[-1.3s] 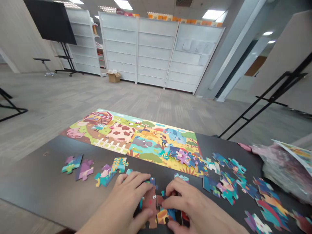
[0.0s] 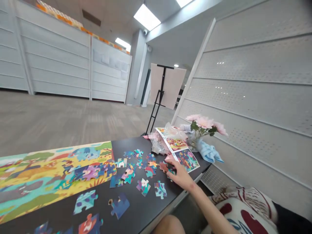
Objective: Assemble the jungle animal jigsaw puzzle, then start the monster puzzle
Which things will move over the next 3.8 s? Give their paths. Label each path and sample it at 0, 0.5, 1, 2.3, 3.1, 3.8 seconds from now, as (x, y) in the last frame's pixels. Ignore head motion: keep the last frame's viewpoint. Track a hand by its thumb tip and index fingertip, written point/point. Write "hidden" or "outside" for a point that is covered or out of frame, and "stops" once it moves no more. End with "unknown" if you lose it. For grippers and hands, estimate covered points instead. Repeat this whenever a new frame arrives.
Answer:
brown bear body puzzle piece: (164, 167) (121, 192) outside (49, 219) (55, 216) (52, 220)
right hand: (169, 172)/(166, 161) (123, 203)/(117, 178) (61, 223)/(31, 223) (63, 226)/(50, 215) (74, 212)/(55, 220) (71, 221)/(51, 222)

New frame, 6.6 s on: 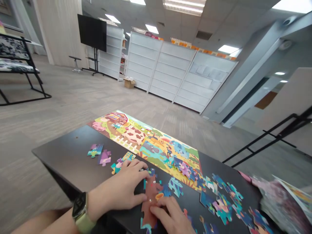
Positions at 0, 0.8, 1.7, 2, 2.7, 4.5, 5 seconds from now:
brown bear body puzzle piece: (149, 218) outside stops
light blue patterned puzzle piece: (175, 187) (174, 188) (175, 183) (210, 202) (207, 203) stops
navy puzzle piece with red animal face: (189, 228) (189, 228) (189, 228) (189, 228) outside outside outside
orange and brown saxophone puzzle piece: hidden hidden hidden hidden hidden outside (271, 229)
left hand: (144, 199)/(152, 181) (133, 227)/(152, 200) (134, 221)/(154, 204) (138, 212)/(159, 202) (166, 221)/(182, 215) (169, 209)/(174, 202) (172, 212)/(178, 211)
right hand: (150, 227)/(150, 211) (177, 198)/(173, 188) (183, 193)/(179, 185) (226, 211)/(220, 203) outside outside outside/(262, 224)

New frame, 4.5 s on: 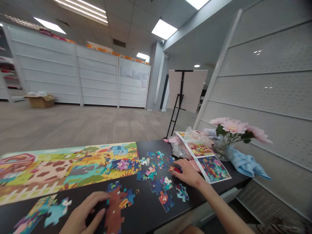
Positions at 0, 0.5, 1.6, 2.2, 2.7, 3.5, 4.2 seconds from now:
navy puzzle piece with red animal face: (166, 200) (166, 200) (166, 200) (167, 197) (166, 206) (125, 211) (95, 232)
orange and brown saxophone puzzle piece: (176, 170) (173, 161) (129, 210) (127, 218) stops
left hand: (107, 207)/(112, 198) (105, 208)/(112, 202) (107, 224)/(123, 209) (112, 221)/(126, 215) (116, 231)/(127, 209) (119, 213)/(120, 205) (92, 228)/(100, 220)
right hand: (179, 172)/(175, 165) (174, 165)/(171, 161) (132, 201)/(137, 210) (157, 206)/(161, 221) (172, 220)/(164, 212) (126, 231)/(128, 215) (140, 206)/(138, 198)

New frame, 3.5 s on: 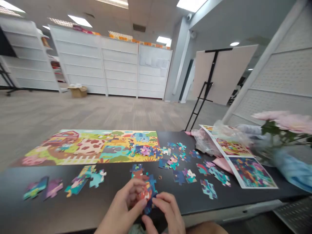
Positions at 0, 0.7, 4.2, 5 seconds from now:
navy puzzle piece with red animal face: (148, 194) (122, 203) (106, 189) (106, 189)
red and teal puzzle piece: (203, 169) (203, 169) (201, 166) (143, 192)
left hand: (143, 195)/(143, 187) (120, 200)/(126, 195) unknown
right hand: (149, 211)/(152, 199) (161, 192)/(158, 184) (204, 173)/(196, 165) (176, 194)/(169, 184)

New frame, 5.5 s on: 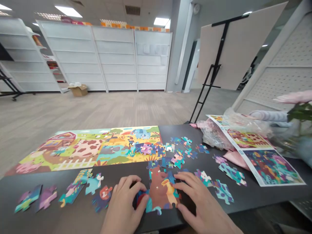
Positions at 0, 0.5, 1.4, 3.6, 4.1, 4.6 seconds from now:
navy puzzle piece with red animal face: (103, 196) (103, 196) (110, 221) hidden hidden (136, 206)
left hand: (143, 192)/(145, 193) (127, 200)/(138, 196) outside/(111, 230) unknown
right hand: (181, 203)/(172, 188) (186, 197)/(177, 185) (183, 191)/(177, 182) (170, 209)/(164, 200) (156, 215)/(150, 202) (162, 212)/(148, 202)

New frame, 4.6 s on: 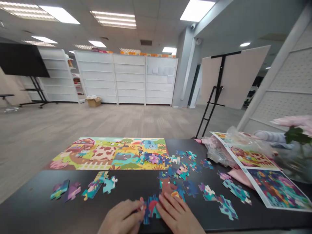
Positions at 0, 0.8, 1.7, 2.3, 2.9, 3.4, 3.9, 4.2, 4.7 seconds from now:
navy puzzle piece with red animal face: (145, 209) (123, 192) (123, 194) (134, 197) (136, 197) (137, 202) (136, 202) (126, 195) (126, 195)
dark blue puzzle piece with red patch: hidden (160, 149) (156, 162) (137, 184) (139, 187) stops
purple puzzle piece with pink flower: (154, 158) (154, 158) (154, 158) (154, 158) (154, 158) (154, 158) (162, 153) (161, 154) (154, 155)
left hand: (133, 209)/(141, 209) (140, 165)/(144, 156) (122, 197)/(122, 182) (125, 207)/(133, 194) (124, 206)/(133, 200) (135, 215)/(141, 200) (134, 213)/(141, 197) (127, 202)/(134, 190) (126, 210)/(128, 192)
right hand: (167, 221)/(155, 207) (156, 153)/(155, 147) (155, 167)/(154, 163) (147, 184)/(138, 189) (147, 191)/(137, 199) (153, 164)/(147, 167) (166, 155)/(159, 155) (162, 159)/(160, 157) (160, 157)/(158, 157)

